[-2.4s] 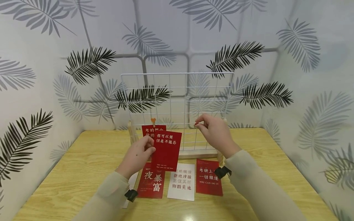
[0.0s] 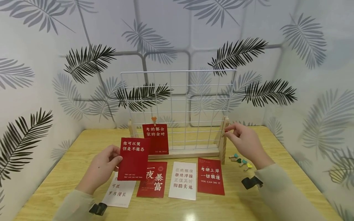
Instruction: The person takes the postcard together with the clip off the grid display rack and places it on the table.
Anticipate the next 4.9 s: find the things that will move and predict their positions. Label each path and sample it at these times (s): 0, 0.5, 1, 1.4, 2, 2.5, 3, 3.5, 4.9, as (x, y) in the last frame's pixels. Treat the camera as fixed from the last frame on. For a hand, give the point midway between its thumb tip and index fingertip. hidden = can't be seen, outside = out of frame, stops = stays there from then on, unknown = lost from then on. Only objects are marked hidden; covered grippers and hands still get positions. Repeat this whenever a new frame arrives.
red postcard reading 你可以哭 但是不能怂: (133, 159) (122, 162) (107, 165) (98, 168) (90, 171) (90, 173) (90, 174) (90, 177) (88, 182)
red heart wooden clip: (225, 134) (236, 142) (246, 150) (252, 152) (255, 156) (256, 160) (256, 164) (254, 167) (254, 169)
left hand: (128, 152) (117, 155) (103, 157) (95, 160) (88, 161) (87, 162) (89, 162) (90, 166) (88, 168)
right hand: (222, 130) (233, 137) (242, 143) (246, 146) (250, 149) (250, 153) (249, 157) (249, 159) (247, 159)

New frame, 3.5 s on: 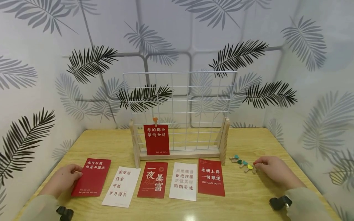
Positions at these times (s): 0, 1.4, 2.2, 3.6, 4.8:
left hand: (91, 166) (89, 168) (98, 161) (114, 155) (130, 151)
right hand: (249, 160) (248, 160) (244, 154) (233, 150) (217, 150)

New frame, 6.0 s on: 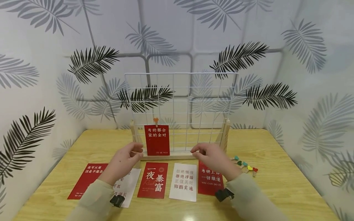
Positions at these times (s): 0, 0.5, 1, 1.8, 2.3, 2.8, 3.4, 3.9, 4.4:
red postcard reading 考的都会 蒙的全对: (157, 140) (157, 140) (157, 140) (158, 142) (157, 144) (156, 145) (154, 145) stops
left hand: (147, 147) (150, 144) (151, 141) (151, 137) (151, 138) (150, 140) (148, 140) stops
right hand: (192, 151) (184, 148) (173, 141) (158, 123) (157, 122) (156, 122) (157, 122) (157, 121) (160, 125)

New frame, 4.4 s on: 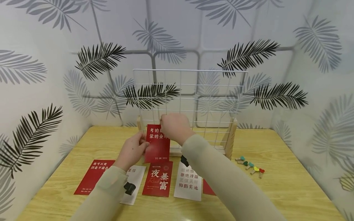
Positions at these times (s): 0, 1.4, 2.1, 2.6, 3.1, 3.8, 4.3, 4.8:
orange heart wooden clip: (161, 120) (161, 117) (160, 117) (161, 116) (168, 118) (181, 124) (190, 130) (197, 134)
right hand: (166, 124) (161, 116) (161, 117) (162, 116) (169, 118) (182, 124) (189, 130) (197, 132)

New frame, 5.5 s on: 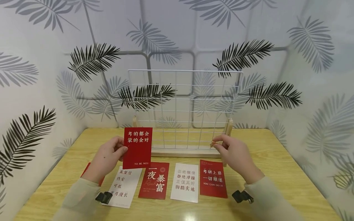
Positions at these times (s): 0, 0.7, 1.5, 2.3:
red postcard reading 考的都会 蒙的全对: (137, 148) (124, 147) (120, 148) (126, 148)
orange heart wooden clip: (212, 144) (232, 152) (254, 164) (262, 173)
left hand: (132, 144) (119, 144) (118, 144) (124, 140)
right hand: (211, 142) (227, 148) (246, 158) (254, 166)

